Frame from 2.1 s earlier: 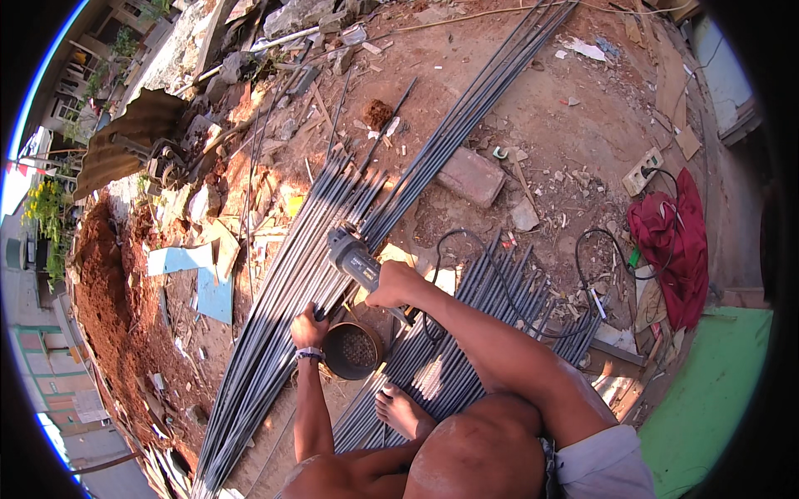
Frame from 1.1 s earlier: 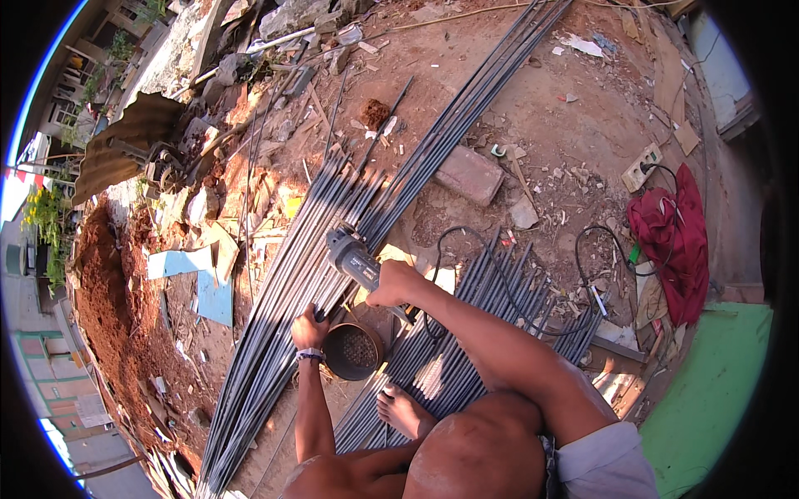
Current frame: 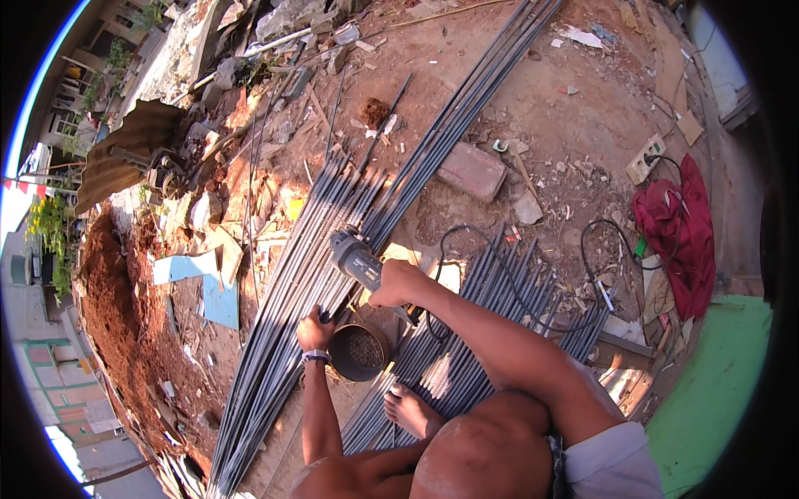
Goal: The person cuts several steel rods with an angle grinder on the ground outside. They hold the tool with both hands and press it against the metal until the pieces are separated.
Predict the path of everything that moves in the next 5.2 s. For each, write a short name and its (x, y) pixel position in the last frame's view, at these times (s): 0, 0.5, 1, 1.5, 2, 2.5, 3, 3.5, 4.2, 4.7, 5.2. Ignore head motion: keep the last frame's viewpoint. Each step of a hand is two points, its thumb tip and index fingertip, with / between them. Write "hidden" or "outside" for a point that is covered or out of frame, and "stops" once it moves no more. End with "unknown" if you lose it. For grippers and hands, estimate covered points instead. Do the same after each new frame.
grey angle grinder: (358, 262) (356, 261) (355, 258) (355, 262) (353, 259) (356, 264) (365, 269) (373, 273) (371, 272) stops
right hand: (377, 303)/(394, 288) (373, 303)/(386, 284) (372, 301)/(382, 281) (376, 301)/(383, 283) (369, 300)/(380, 282) (376, 305)/(385, 282) (388, 311)/(400, 287) (399, 317)/(410, 291) (396, 315)/(405, 286) (394, 311)/(404, 283) (390, 311)/(403, 282)

